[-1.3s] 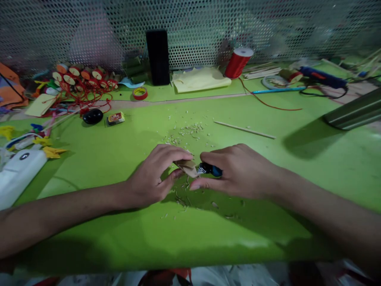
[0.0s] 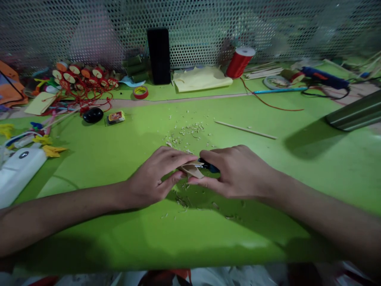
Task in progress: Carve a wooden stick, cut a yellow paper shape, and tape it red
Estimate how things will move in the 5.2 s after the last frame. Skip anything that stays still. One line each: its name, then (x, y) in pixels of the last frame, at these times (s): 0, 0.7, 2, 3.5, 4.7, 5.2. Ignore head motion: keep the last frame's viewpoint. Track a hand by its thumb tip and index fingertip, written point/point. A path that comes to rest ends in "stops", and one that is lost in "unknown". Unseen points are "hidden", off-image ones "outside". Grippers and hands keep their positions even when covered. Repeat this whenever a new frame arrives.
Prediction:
short carved bamboo piece: (190, 169) (189, 171) (174, 161) (174, 172) (180, 176) (184, 175)
blue and black utility knife: (213, 167) (215, 171) (219, 149) (207, 174) (218, 166) (214, 167)
left hand: (185, 176)/(199, 157) (184, 175)/(201, 158) (173, 163)/(182, 141) (189, 195)/(182, 168) (188, 185)/(184, 171) (187, 186)/(192, 169)
right hand: (184, 182)/(206, 169) (186, 181)/(205, 173) (192, 150)/(200, 147) (188, 175)/(199, 165) (195, 170)/(198, 159) (194, 178)/(196, 166)

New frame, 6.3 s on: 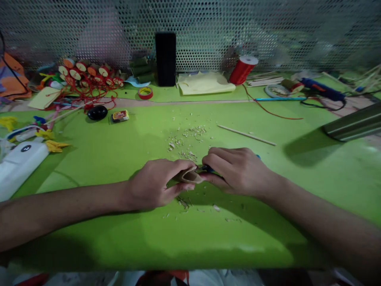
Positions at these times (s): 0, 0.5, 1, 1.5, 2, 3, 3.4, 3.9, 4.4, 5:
short carved bamboo piece: (189, 176) (189, 175) (189, 174) (189, 173) (188, 172) (185, 165) (176, 172) (175, 174) (174, 168) (172, 164)
blue and black utility knife: (221, 165) (223, 166) (224, 164) (226, 163) (223, 165) (221, 166) (222, 144) (217, 148) (218, 160) (201, 172)
left hand: (193, 185)/(195, 171) (194, 184)/(192, 169) (193, 182)/(193, 169) (192, 182)/(194, 169) (191, 180)/(194, 169) (189, 177)/(195, 154) (177, 166)/(186, 143) (175, 168)/(189, 155) (177, 170)/(188, 154) (185, 177)/(191, 152)
right hand: (199, 169)/(209, 170) (198, 170)/(208, 169) (198, 170)/(212, 170) (199, 167)/(212, 165) (199, 165)/(211, 166) (198, 172)/(208, 165) (198, 151)/(207, 149) (194, 156)/(205, 154) (202, 169)/(207, 161) (195, 176)/(188, 158)

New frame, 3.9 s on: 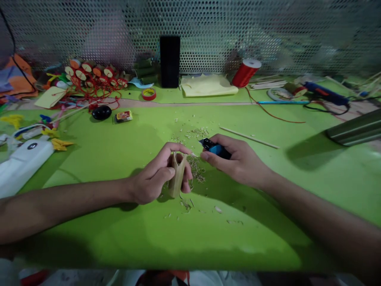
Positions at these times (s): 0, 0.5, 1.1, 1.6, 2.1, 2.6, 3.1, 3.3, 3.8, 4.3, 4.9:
short carved bamboo piece: (177, 174) (176, 168) (175, 164) (175, 166) (176, 164) (174, 163) (175, 164) (175, 164) (174, 164) (173, 163) (177, 162)
blue and black utility knife: (219, 150) (220, 162) (203, 173) (204, 174) (203, 172) (203, 171) (202, 171) (209, 162) (201, 171) (208, 161) (201, 169)
left hand: (177, 168)/(191, 156) (179, 170)/(191, 155) (187, 178)/(194, 153) (194, 179)/(190, 154) (195, 176)/(189, 152) (195, 176)/(188, 155) (196, 171)/(184, 161) (193, 169)/(182, 165) (196, 175)/(184, 160) (193, 171)/(182, 164) (191, 172)/(187, 156)
right hand: (197, 157)/(207, 155) (204, 170)/(209, 163) (197, 177)/(190, 159) (198, 174)/(196, 164) (196, 172)/(196, 161) (197, 172)/(195, 161) (197, 169)/(196, 159) (200, 164)/(202, 153) (197, 171)/(192, 160) (199, 163)/(199, 150) (197, 169)/(193, 157)

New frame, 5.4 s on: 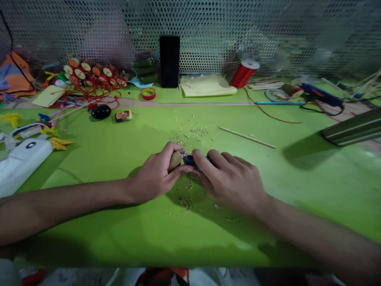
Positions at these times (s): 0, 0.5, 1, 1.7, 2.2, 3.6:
short carved bamboo piece: (176, 160) (173, 162) (174, 164) (174, 163) (174, 163) (170, 168)
blue and black utility knife: (201, 164) (201, 168) (203, 164) (202, 170) (210, 155) (213, 155)
left hand: (192, 168)/(183, 159) (195, 174)/(185, 157) (192, 170)/(181, 168) (194, 174)/(184, 159) (192, 170)/(183, 164) (172, 154)/(182, 156)
right hand: (199, 164)/(195, 155) (195, 169)/(192, 156) (198, 164)/(194, 152) (197, 170)/(191, 159) (201, 158)/(201, 146) (197, 159)/(195, 150)

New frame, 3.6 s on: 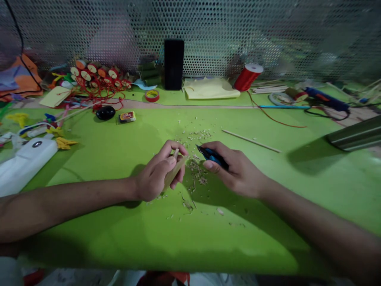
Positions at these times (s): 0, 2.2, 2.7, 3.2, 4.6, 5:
short carved bamboo piece: (174, 170) (178, 177) stops
blue and black utility knife: (216, 158) (262, 118) stops
left hand: (176, 156)/(186, 158) (187, 183)/(177, 188) stops
right hand: (201, 162)/(198, 153) (288, 80)/(293, 75) (304, 81)/(311, 76) (312, 100)/(328, 99) (322, 89)/(341, 86) (327, 93)/(347, 91)

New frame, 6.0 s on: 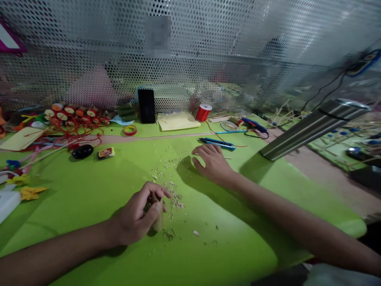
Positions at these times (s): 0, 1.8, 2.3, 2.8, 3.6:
short carved bamboo piece: (158, 217) (158, 211) (158, 211) (158, 212) (162, 202)
left hand: (158, 202)/(162, 200) (156, 216)/(159, 212) (158, 215)/(160, 213) (159, 215)/(160, 211) (166, 206)/(162, 203)

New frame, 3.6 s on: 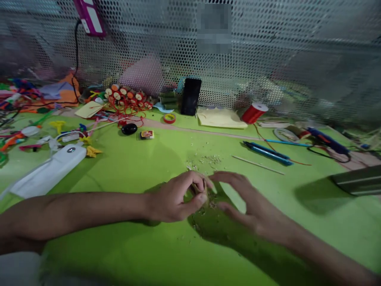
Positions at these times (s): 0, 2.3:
short carved bamboo piece: (202, 193) (253, 181)
left hand: (207, 198)/(203, 194) (217, 131)/(216, 125)
right hand: (217, 198)/(211, 179) (233, 179)/(225, 178)

